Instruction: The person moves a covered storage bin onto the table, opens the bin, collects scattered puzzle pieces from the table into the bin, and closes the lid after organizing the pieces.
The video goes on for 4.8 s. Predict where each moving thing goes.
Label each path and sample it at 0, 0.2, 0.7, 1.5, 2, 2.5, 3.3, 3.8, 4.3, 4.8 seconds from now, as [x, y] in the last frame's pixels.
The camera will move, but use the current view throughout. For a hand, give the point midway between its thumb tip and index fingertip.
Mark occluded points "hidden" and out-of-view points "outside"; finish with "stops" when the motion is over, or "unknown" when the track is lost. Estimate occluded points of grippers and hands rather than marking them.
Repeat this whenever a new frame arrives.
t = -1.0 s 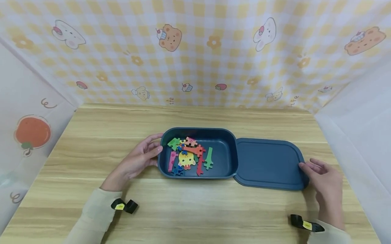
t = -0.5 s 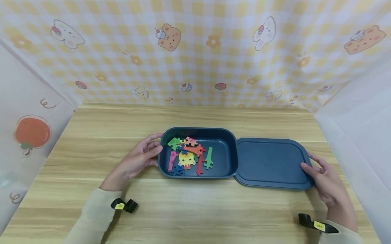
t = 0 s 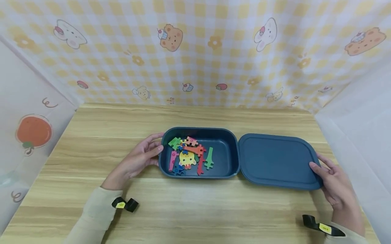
dark blue plastic bin lid: [280, 161] [283, 159] [252, 150] [216, 150] [199, 151] stops
right hand: [314, 158] [317, 156] [283, 146] [245, 145] [232, 144] [232, 142] [231, 145] [232, 146] [227, 141] [227, 141]

